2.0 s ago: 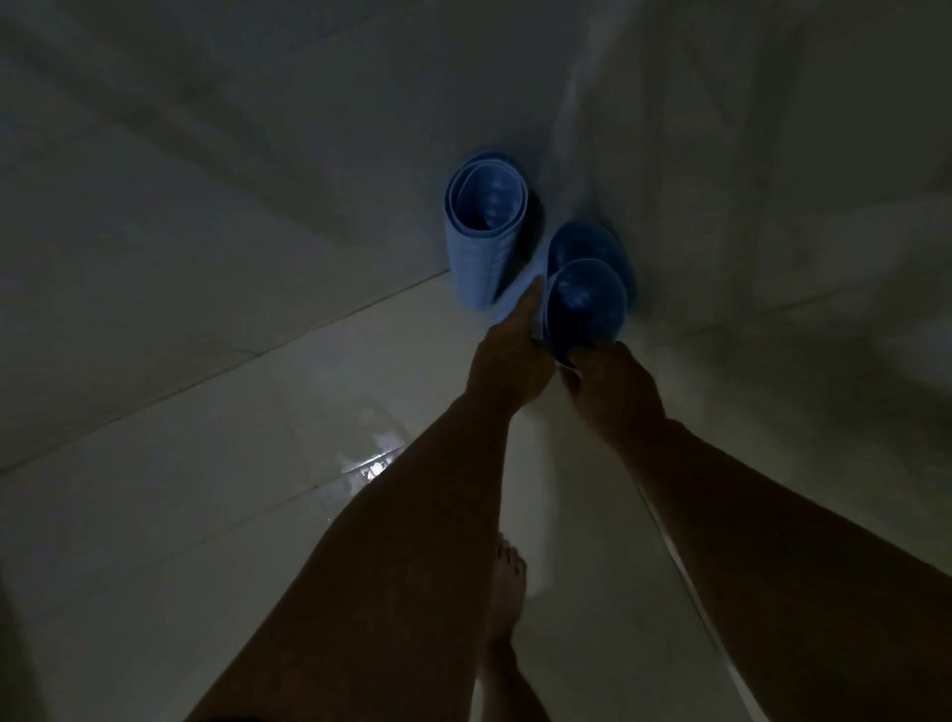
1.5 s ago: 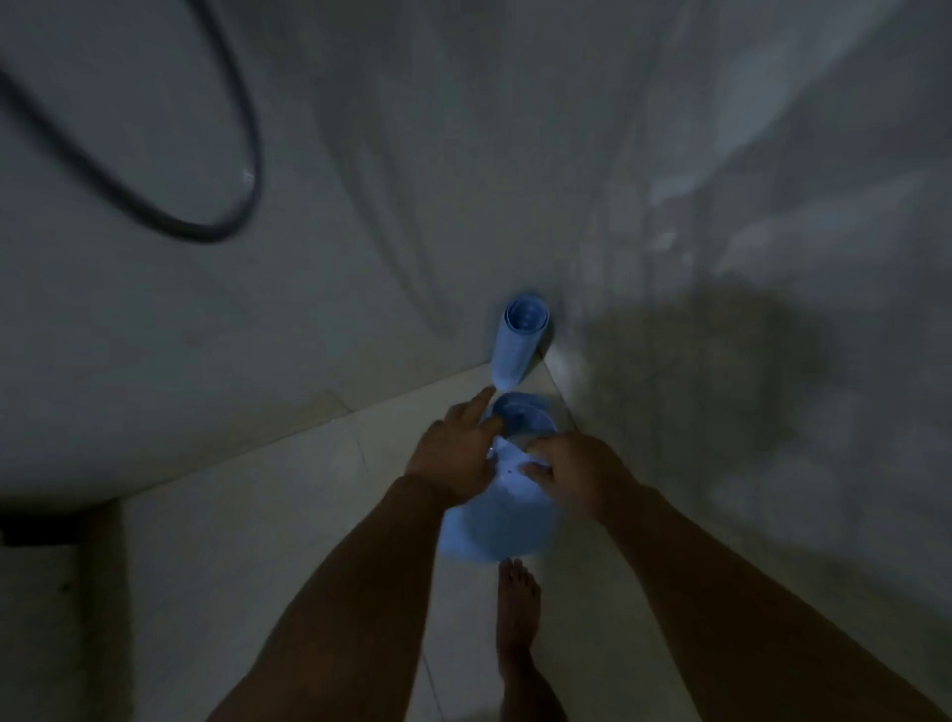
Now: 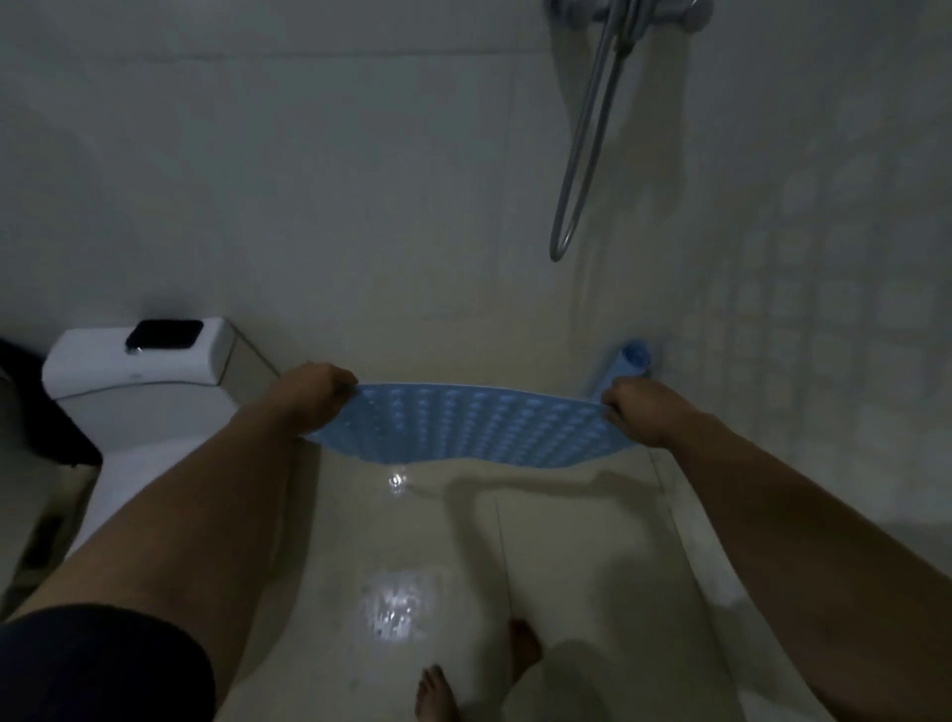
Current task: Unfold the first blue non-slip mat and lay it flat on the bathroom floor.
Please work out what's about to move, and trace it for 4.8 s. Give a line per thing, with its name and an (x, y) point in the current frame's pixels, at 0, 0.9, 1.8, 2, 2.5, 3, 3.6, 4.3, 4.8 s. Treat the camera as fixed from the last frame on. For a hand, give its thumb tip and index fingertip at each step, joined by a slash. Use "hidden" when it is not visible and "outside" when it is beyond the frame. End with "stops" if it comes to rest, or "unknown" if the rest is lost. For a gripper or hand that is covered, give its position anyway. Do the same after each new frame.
blue non-slip bath mat: (473, 424) (467, 515) stops
left hand: (348, 390)/(353, 391) (384, 451)/(381, 442) (431, 507)/(421, 493) (417, 509)/(407, 493) (407, 477)/(397, 461) (413, 484)/(400, 463) (399, 473)/(394, 459) (388, 470)/(381, 456) (420, 465)/(414, 451)
right hand: (607, 409)/(616, 416) (523, 439)/(524, 428) (475, 497)/(485, 487) (458, 499)/(466, 488) (427, 462)/(434, 447) (419, 463)/(426, 449) (412, 463)/(416, 450) (398, 487)/(412, 465) (438, 452)/(444, 445)

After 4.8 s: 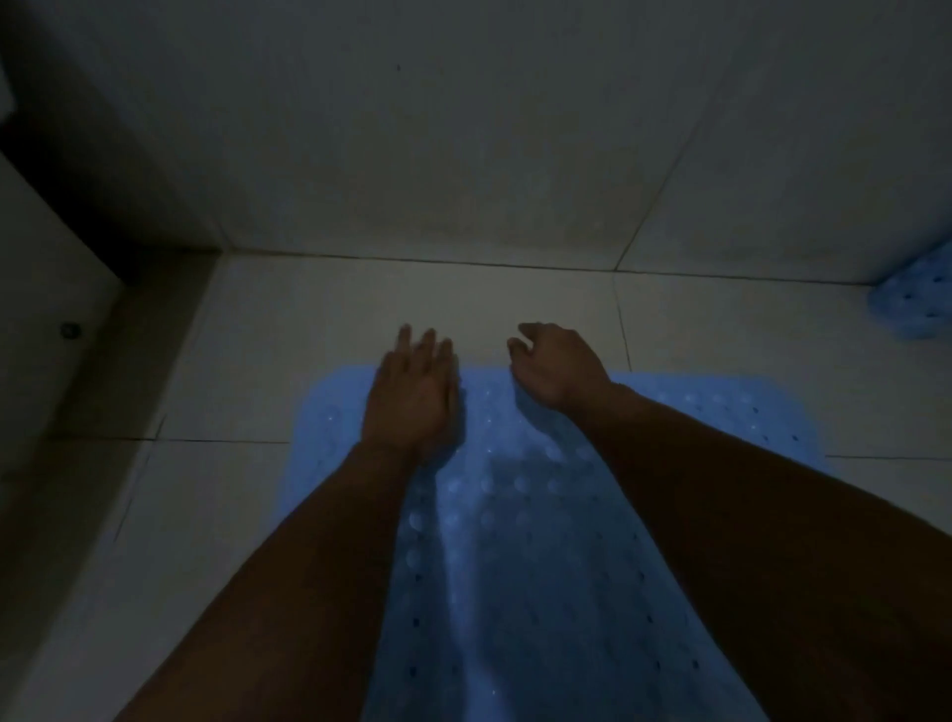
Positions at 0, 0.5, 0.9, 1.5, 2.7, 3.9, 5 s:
left hand: (457, 371)/(442, 335) (539, 430)/(499, 374) (516, 394)/(497, 372) (483, 378)/(464, 342) (661, 423)/(625, 382) (777, 454)/(743, 400) (727, 422)/(715, 385)
right hand: (514, 341)/(526, 329) (549, 371)/(557, 351) (541, 351)/(554, 360) (509, 426)/(545, 380) (680, 374)/(681, 360) (770, 358)/(754, 366) (740, 440)/(761, 398)

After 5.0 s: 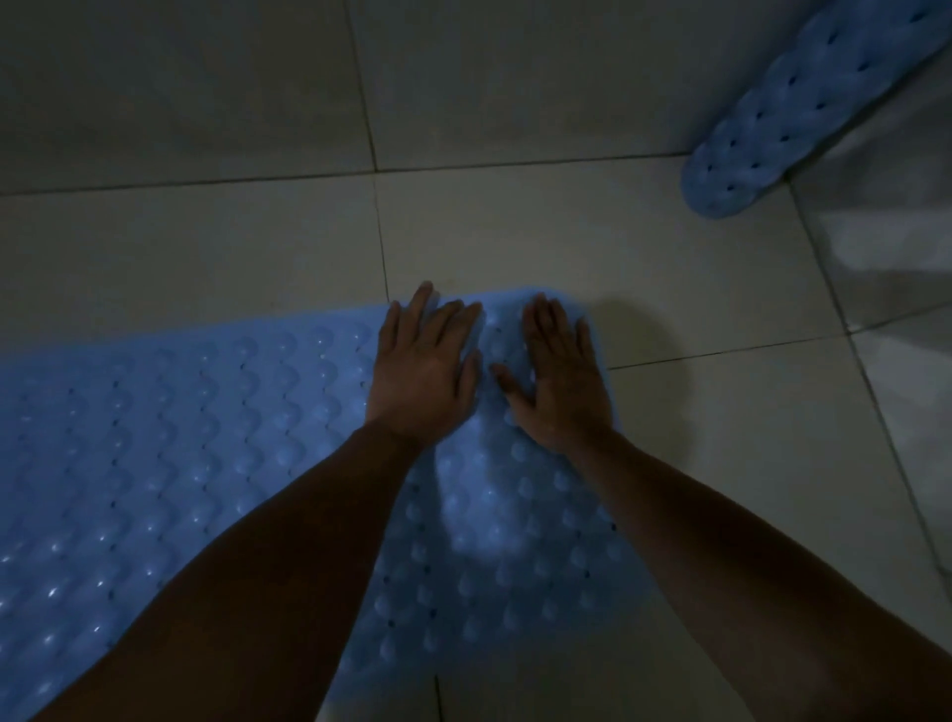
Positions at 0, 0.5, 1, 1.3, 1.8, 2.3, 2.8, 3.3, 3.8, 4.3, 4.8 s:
left hand: (471, 353)/(468, 308) (451, 332)/(445, 283) (421, 357)/(415, 316) (430, 372)/(426, 335) (510, 444)/(478, 364) (374, 384)/(384, 351) (263, 415)/(268, 368) (282, 407)/(278, 355) (386, 463)/(365, 386) (328, 420)/(327, 365) (94, 452)/(117, 399)
right hand: (498, 368)/(534, 312) (498, 332)/(528, 297) (453, 418)/(494, 343) (455, 400)/(491, 338) (511, 301)/(500, 297) (436, 307)/(427, 307) (325, 436)/(384, 371) (362, 392)/(390, 363) (415, 366)/(421, 359) (376, 372)/(380, 367) (178, 471)/(251, 389)

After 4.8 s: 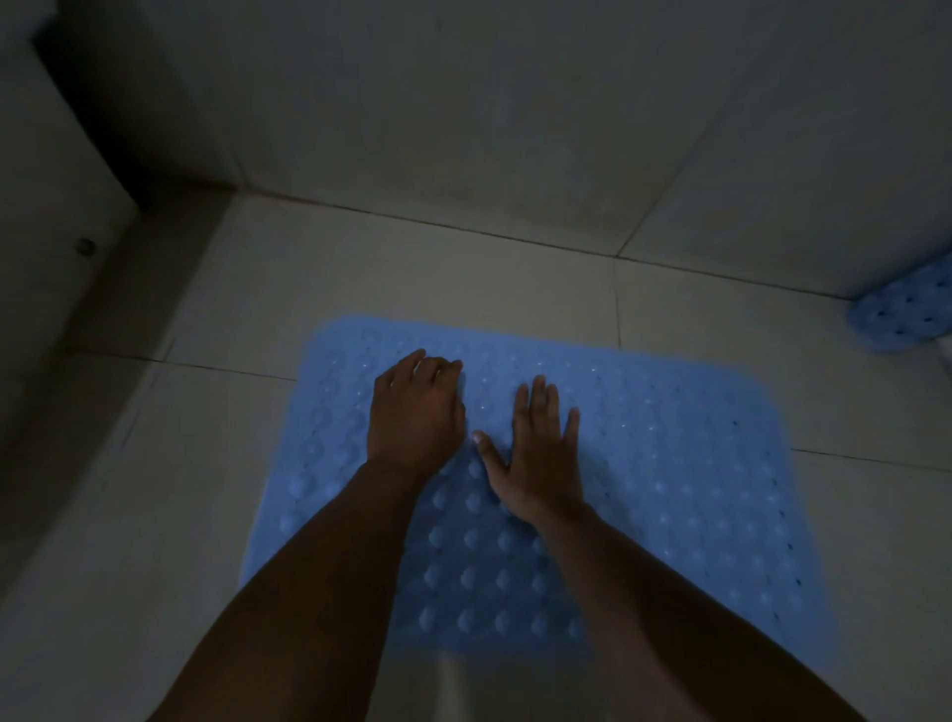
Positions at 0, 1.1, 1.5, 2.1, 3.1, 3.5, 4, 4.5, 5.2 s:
left hand: (450, 398)/(448, 368) (542, 462)/(515, 391) (459, 368)/(454, 354) (361, 387)/(351, 358) (458, 449)/(421, 379) (305, 373)/(306, 340) (263, 376)/(261, 352) (362, 447)/(352, 393) (356, 448)/(351, 395)
right hand: (481, 432)/(526, 388) (521, 345)/(526, 329) (508, 344)/(510, 323) (384, 445)/(438, 385) (480, 371)/(475, 361) (371, 376)/(374, 351) (295, 433)/(351, 376) (369, 345)/(372, 329) (395, 414)/(410, 403)

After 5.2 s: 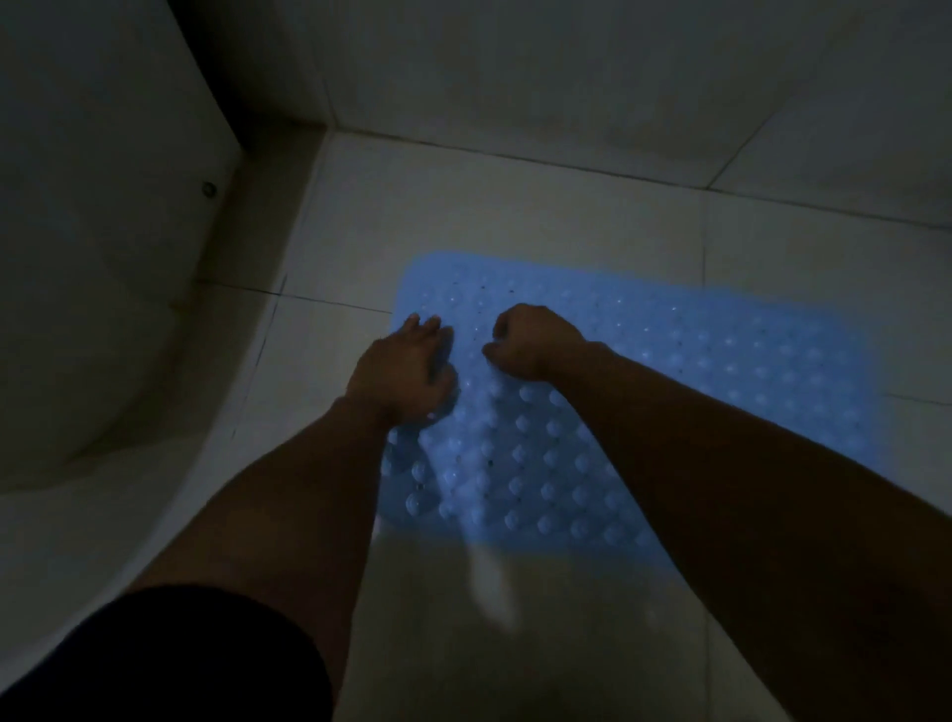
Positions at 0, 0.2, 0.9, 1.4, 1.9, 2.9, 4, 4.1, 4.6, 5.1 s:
left hand: (453, 370)/(445, 323) (424, 352)/(427, 324) (394, 347)/(389, 316) (580, 412)/(564, 361) (582, 399)/(568, 365) (560, 341)/(554, 311) (708, 426)/(686, 382) (705, 405)/(686, 379) (690, 399)/(681, 360) (816, 434)/(809, 385)
right hand: (488, 341)/(499, 333) (462, 355)/(479, 331) (433, 376)/(470, 336) (603, 317)/(592, 312) (611, 290)/(602, 302) (615, 343)/(628, 320) (766, 344)/(755, 344) (765, 364)/(753, 363) (700, 433)/(738, 392) (865, 365)/(841, 362)

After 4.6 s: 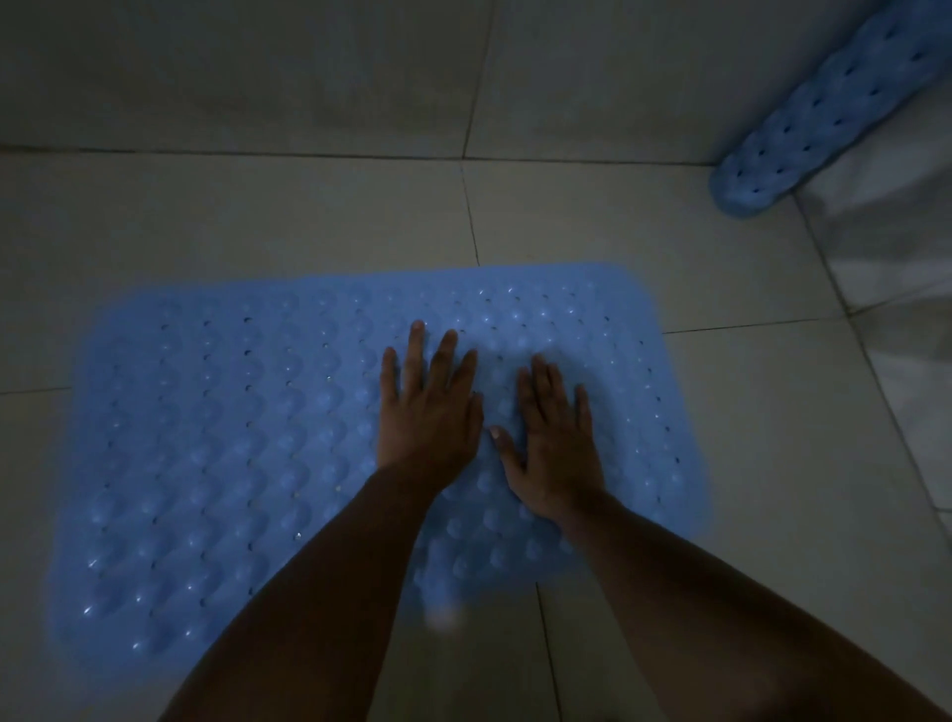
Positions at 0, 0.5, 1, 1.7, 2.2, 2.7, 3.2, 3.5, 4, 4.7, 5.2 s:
left hand: (475, 397)/(462, 354) (599, 400)/(586, 350) (635, 453)/(614, 398) (596, 414)/(584, 387) (550, 432)/(534, 398) (580, 498)/(562, 444) (599, 506)/(571, 441) (420, 505)/(425, 460) (289, 493)/(288, 455) (368, 514)/(320, 447) (198, 489)/(208, 458)
right hand: (498, 428)/(528, 373) (624, 318)/(608, 319) (662, 357)/(654, 358) (600, 439)/(640, 379) (599, 471)/(639, 411) (626, 430)/(634, 402) (604, 409)/(604, 395) (488, 469)/(489, 430) (378, 516)/(427, 438) (400, 447)/(386, 413) (288, 464)/(276, 445)

